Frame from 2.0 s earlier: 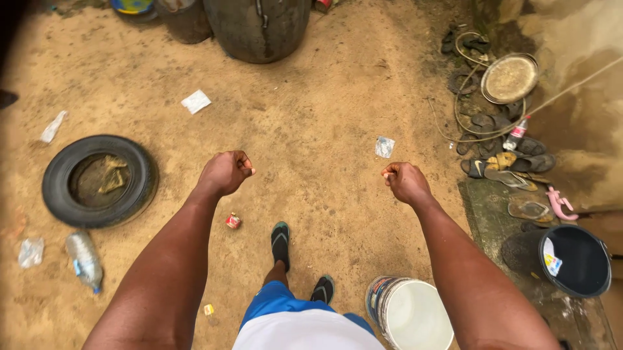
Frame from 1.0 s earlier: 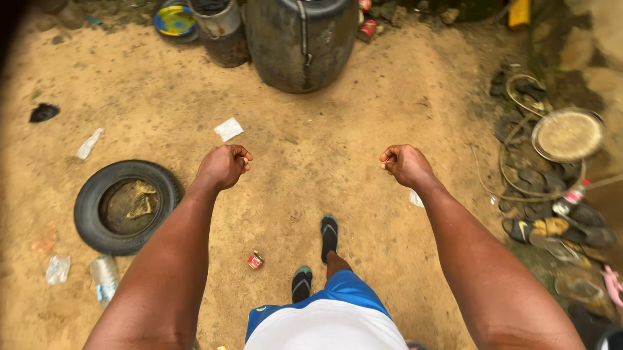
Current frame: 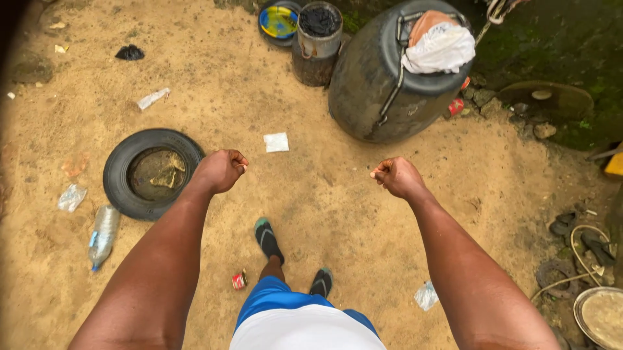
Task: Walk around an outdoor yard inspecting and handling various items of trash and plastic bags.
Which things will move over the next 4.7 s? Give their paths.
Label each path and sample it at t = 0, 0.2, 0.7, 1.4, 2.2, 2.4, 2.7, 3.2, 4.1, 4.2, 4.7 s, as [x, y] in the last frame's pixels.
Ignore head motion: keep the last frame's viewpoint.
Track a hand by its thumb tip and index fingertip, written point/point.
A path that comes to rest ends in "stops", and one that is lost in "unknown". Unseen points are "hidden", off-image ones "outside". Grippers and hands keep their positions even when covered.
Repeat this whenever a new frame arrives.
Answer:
left hand: [243, 168]/[243, 166] [230, 139]/[230, 138] [176, 101]/[179, 100] [157, 51]/[158, 54] [133, 11]/[129, 9] [112, 0]/outside outside outside outside outside outside
right hand: [372, 174]/[376, 177] [361, 144]/[359, 147] [294, 89]/[303, 98] [269, 28]/[271, 26] outside outside outside outside outside outside outside

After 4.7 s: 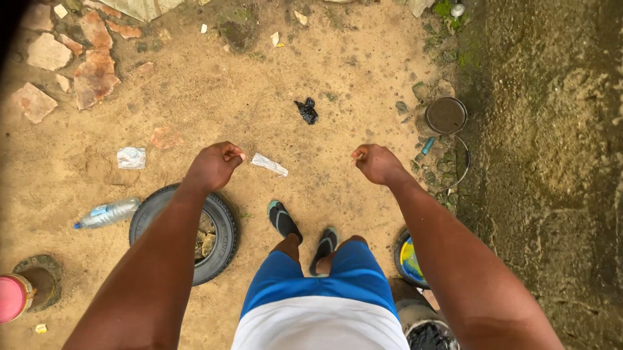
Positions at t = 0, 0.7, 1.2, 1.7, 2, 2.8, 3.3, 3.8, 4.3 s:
left hand: [244, 157]/[239, 155] [272, 136]/[262, 137] [283, 141]/[275, 141] [283, 128]/[275, 125] [292, 131]/[284, 128] [285, 136]/[279, 134] [285, 138]/[279, 135] [286, 141]/[278, 140] [296, 133]/[290, 134]
right hand: [356, 163]/[355, 157] [363, 122]/[361, 118] [345, 124]/[344, 120] [327, 120]/[326, 113] [321, 122]/[320, 113] [317, 121]/[316, 113] [314, 122]/[313, 112] [316, 117]/[314, 111] [323, 113]/[323, 112]

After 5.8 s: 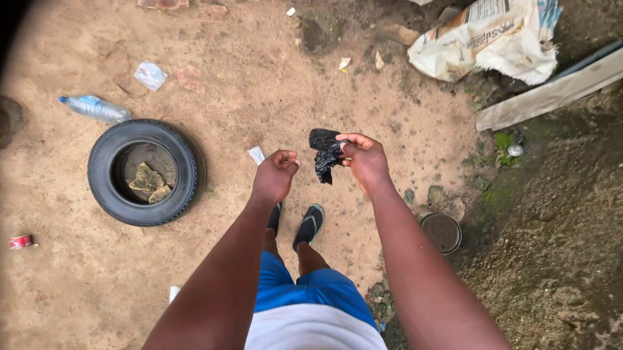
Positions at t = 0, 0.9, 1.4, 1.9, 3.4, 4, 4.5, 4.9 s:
crumpled black plastic bag: [327, 153] [296, 161] [238, 193] [148, 241] outside outside outside outside
left hand: [298, 163]/[296, 157] [229, 193]/[225, 186] [158, 236]/[151, 225] [65, 321]/[56, 311] outside outside outside outside
right hand: [342, 145]/[336, 140] [307, 144]/[300, 144] [230, 187]/[222, 182] [140, 248]/[138, 234] outside outside outside outside

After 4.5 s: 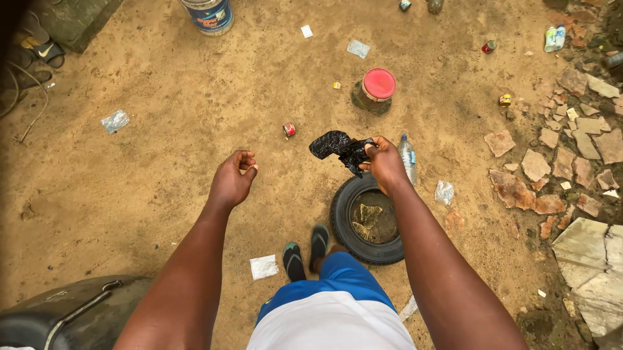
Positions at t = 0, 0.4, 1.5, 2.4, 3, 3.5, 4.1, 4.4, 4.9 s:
crumpled black plastic bag: [343, 150] [331, 118] [351, 21] outside outside outside outside outside outside
left hand: [255, 168]/[252, 157] [255, 139]/[250, 132] [285, 34]/[280, 34] outside outside outside outside outside outside
right hand: [369, 145]/[363, 142] [354, 113]/[349, 115] [371, 16]/[368, 21] outside outside outside outside outside outside

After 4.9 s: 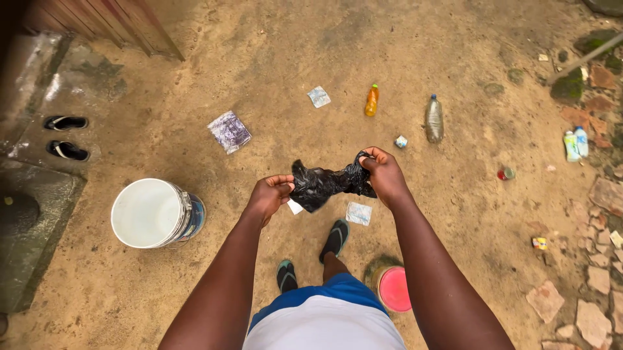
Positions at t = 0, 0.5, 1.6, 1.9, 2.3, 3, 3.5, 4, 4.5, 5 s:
crumpled black plastic bag: [329, 182] [373, 125] [384, 45] [376, 20] [363, 9] outside outside outside outside outside
left hand: [291, 185]/[294, 180] [321, 129]/[325, 129] [349, 52]/[350, 54] [350, 28]/[343, 26] [326, 13]/[330, 17] outside outside outside outside outside
right hand: [361, 158]/[357, 161] [422, 105]/[417, 105] [417, 31]/[416, 27] [405, 7]/[402, 3] outside outside outside outside outside outside

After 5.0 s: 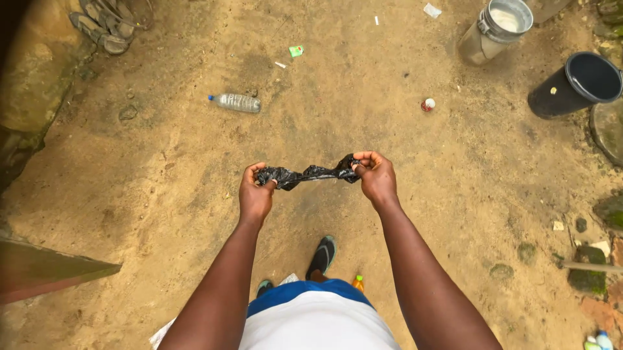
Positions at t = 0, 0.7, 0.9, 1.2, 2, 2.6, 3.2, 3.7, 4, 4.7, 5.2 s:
crumpled black plastic bag: [310, 174] [361, 137] [363, 116] [357, 89] [348, 37] outside outside outside outside outside outside
left hand: [276, 183]/[264, 166] [323, 130]/[313, 121] [326, 109]/[318, 104] [324, 78]/[320, 77] [312, 35]/[310, 40] [360, 2]/[358, 14] outside outside outside outside outside
right hand: [355, 168]/[354, 160] [405, 138]/[406, 130] [404, 119]/[406, 111] [396, 90]/[398, 85] [386, 34]/[388, 27] outside outside outside outside outside outside

